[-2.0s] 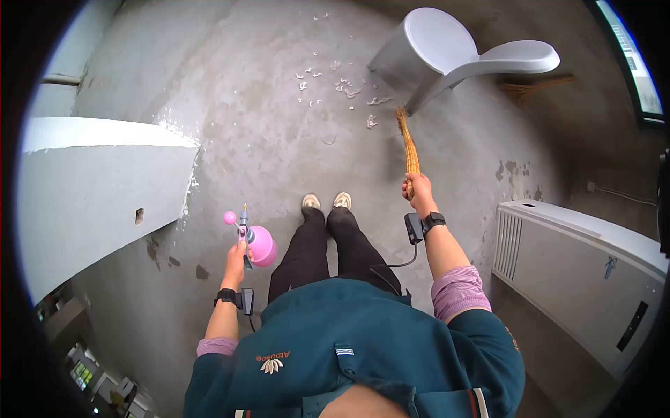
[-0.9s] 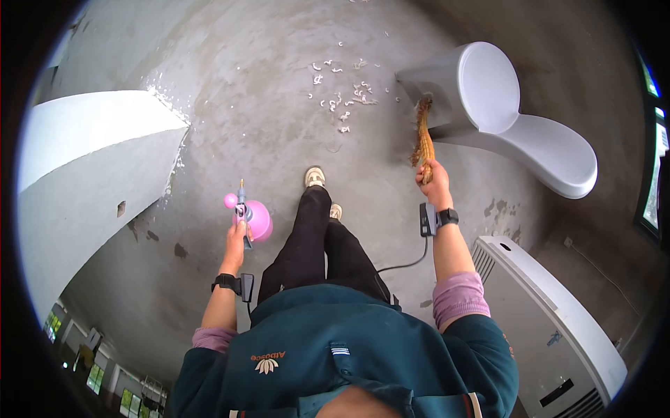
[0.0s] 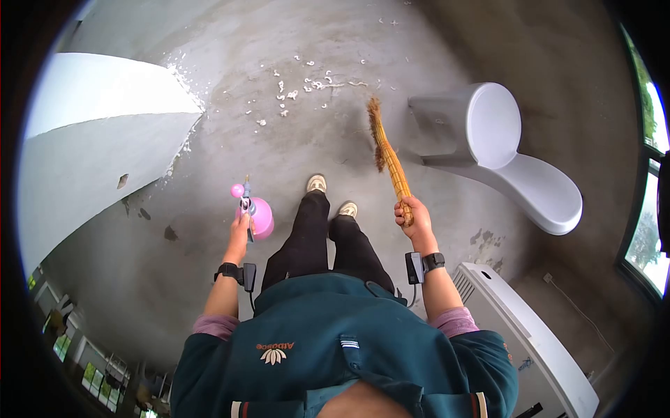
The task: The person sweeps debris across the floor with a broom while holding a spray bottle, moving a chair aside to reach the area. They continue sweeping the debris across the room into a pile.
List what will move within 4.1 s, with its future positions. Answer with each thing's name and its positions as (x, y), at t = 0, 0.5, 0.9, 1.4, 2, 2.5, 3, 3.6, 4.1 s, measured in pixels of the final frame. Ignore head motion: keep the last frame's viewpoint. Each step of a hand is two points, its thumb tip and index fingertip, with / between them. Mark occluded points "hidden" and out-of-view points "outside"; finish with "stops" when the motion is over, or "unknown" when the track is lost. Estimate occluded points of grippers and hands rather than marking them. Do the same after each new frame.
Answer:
straw hand broom: (387, 152) (441, 145) (435, 131) (357, 95) (307, 80) (308, 107) (235, 100) (232, 121) (345, 78)
pink spray bottle: (255, 214) (271, 210) (291, 209) (293, 212) (263, 227) (255, 241) (255, 245) (256, 245) (268, 242)
white debris scraps: (296, 90) (296, 90) (296, 90) (296, 90) (276, 85) (237, 94) (236, 85) (253, 64) (253, 64)
left hand: (247, 213)/(252, 221) (260, 209)/(266, 216) (276, 212)/(285, 219) (278, 217)/(289, 222) (253, 234)/(264, 238) (248, 245)/(258, 247) (248, 250)/(257, 252) (249, 252)/(258, 253) (255, 243)/(264, 246)
right hand: (406, 196)/(404, 195) (448, 145)/(446, 146) (434, 125)/(434, 128) (392, 128)/(389, 131) (315, 92)/(318, 95) (325, 110)/(323, 114) (273, 111)/(271, 116) (252, 107)/(253, 112) (378, 108)/(375, 112)

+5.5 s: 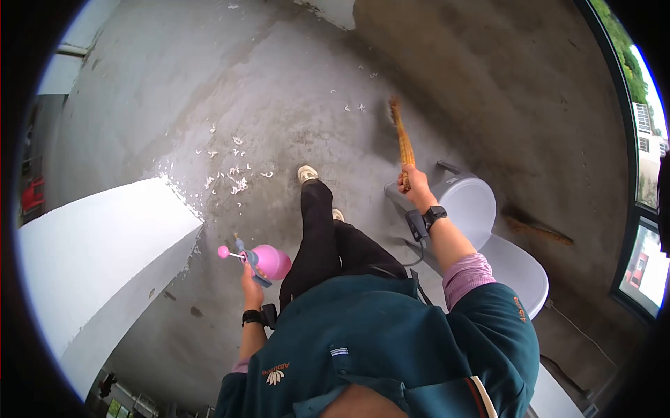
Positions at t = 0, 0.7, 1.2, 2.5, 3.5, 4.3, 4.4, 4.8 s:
straw hand broom: (403, 139) (264, 89) (347, 40) (283, 24) (236, 6) (214, 4) (192, 20) (171, 42)
pink spray bottle: (266, 261) (240, 179) (239, 150) (246, 110) (211, 81) (212, 53) (209, 54) (245, 60)
left hand: (245, 263)/(255, 266) (224, 184)/(235, 189) (227, 153)/(237, 160) (235, 117)/(245, 118) (202, 86)/(212, 85) (208, 59)/(217, 55) (206, 58)/(216, 54) (244, 64)/(255, 58)
right hand: (403, 166)/(404, 170) (280, 114)/(282, 116) (353, 55)/(355, 57) (283, 39)/(287, 39) (237, 18)/(240, 17) (220, 8)/(223, 7) (199, 23)/(202, 22) (198, 18)/(201, 19)

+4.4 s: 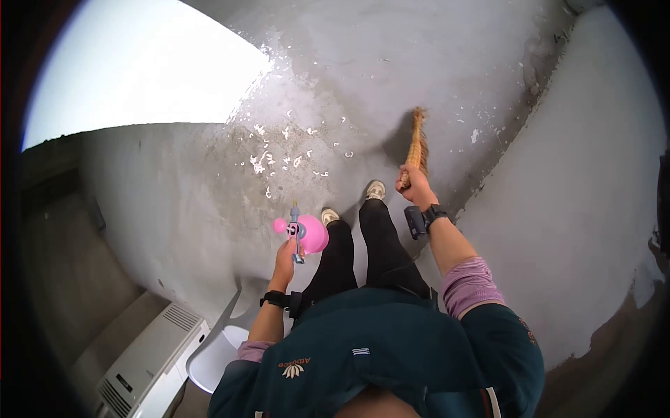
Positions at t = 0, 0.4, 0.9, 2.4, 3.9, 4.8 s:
straw hand broom: (416, 148) (360, 137) (275, 227) (231, 191) (218, 142) (233, 89)
pink spray bottle: (306, 232) (299, 268) (283, 281) (265, 283) (234, 240) (220, 212)
white debris scraps: (276, 155) (276, 155) (276, 155) (247, 157) (224, 106) (285, 87)
left hand: (291, 239)/(300, 246) (287, 273)/(299, 278) (274, 286)/(284, 289) (261, 291)/(272, 292) (230, 245)/(239, 250) (216, 216)/(224, 221)
right hand: (401, 167)/(404, 169) (390, 187)/(391, 188) (298, 226)/(301, 227) (244, 169)/(244, 173) (235, 123)/(234, 127) (251, 73)/(249, 77)

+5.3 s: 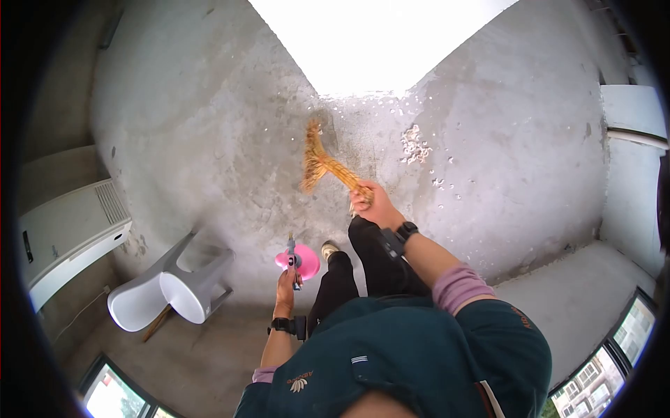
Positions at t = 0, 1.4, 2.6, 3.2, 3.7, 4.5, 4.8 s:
straw hand broom: (328, 164) (397, 229) (490, 208) (488, 217) (522, 200) (552, 163) (558, 175)
pink spray bottle: (300, 262) (360, 312) (425, 297) (441, 307) (477, 274) (498, 255) (520, 227)
left hand: (290, 266)/(298, 278) (349, 314)/(356, 319) (428, 304)/(425, 305) (448, 313)/(443, 314) (480, 285)/(475, 286) (499, 266)/(495, 267) (519, 237)/(517, 238)
right hand: (361, 183)/(356, 187) (421, 234)/(420, 236) (513, 237)/(511, 237) (512, 212)/(510, 214) (545, 222)/(542, 223) (559, 188)/(557, 191) (567, 221)/(566, 222)

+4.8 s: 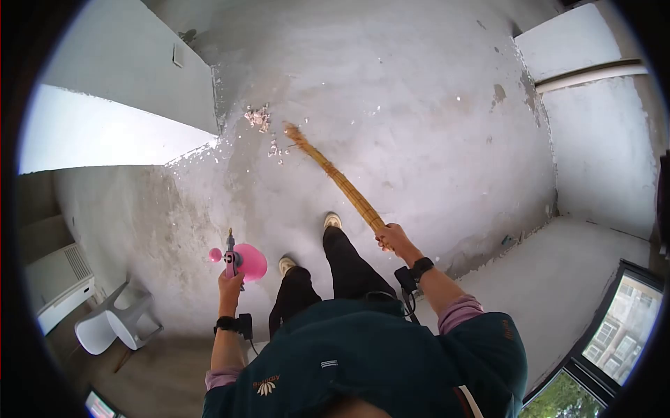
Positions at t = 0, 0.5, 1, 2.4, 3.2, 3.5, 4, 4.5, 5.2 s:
straw hand broom: (335, 176) (394, 237) (304, 120) (282, 94) (245, 191) (238, 182) (237, 75) (242, 132) (249, 69)
pink spray bottle: (244, 261) (245, 221) (228, 210) (252, 211) (266, 269) (271, 265) (272, 224) (274, 192) (317, 199)
white debris scraps: (258, 118) (258, 118) (258, 118) (258, 118) (258, 118) (258, 118) (249, 83) (232, 54) (232, 54)
left hand: (242, 272)/(240, 273) (247, 231)/(244, 230) (231, 223)/(229, 221) (262, 215)/(261, 222) (256, 272)/(266, 271) (265, 270)/(275, 269) (264, 235)/(275, 233) (269, 207)/(280, 203) (313, 208)/(324, 205)
right hand: (378, 234)/(379, 236) (393, 247)/(394, 250) (314, 145)/(315, 148) (334, 117)/(338, 118) (294, 190)/(297, 187) (264, 166)/(268, 168) (265, 62)/(268, 63) (267, 108)/(270, 112) (285, 52)/(288, 55)

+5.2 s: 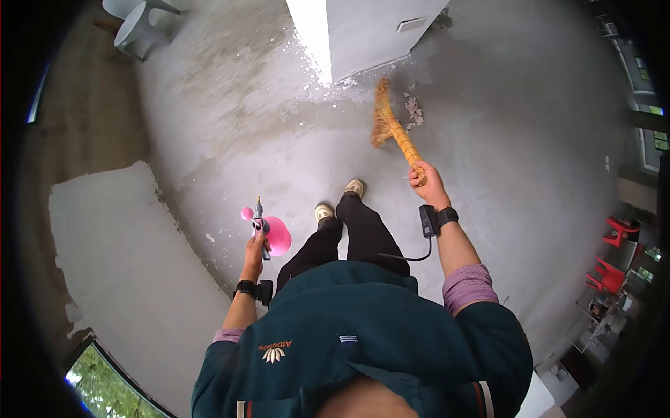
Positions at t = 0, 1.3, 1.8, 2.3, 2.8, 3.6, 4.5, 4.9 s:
straw hand broom: (393, 124) (425, 102) (484, 112) (414, 122) (351, 161) (337, 164) (524, 219) (536, 198)
pink spray bottle: (270, 233) (363, 177) (349, 181) (337, 198) (303, 249) (294, 246) (367, 133) (434, 92)
white debris scraps: (414, 109) (414, 109) (487, 100) (467, 105) stops
left hand: (261, 233)/(267, 241) (353, 180)/(356, 192) (341, 183)/(344, 193) (323, 196)/(331, 204) (282, 251)/(292, 252) (270, 248)/(281, 248) (364, 119)/(361, 132) (427, 74)/(424, 86)
right hand: (416, 161)/(414, 163) (463, 135)/(457, 136) (503, 131)/(500, 133) (448, 155)/(445, 155) (393, 162)/(390, 165) (376, 175)/(373, 178) (519, 233)/(516, 234) (535, 186)/(536, 188)

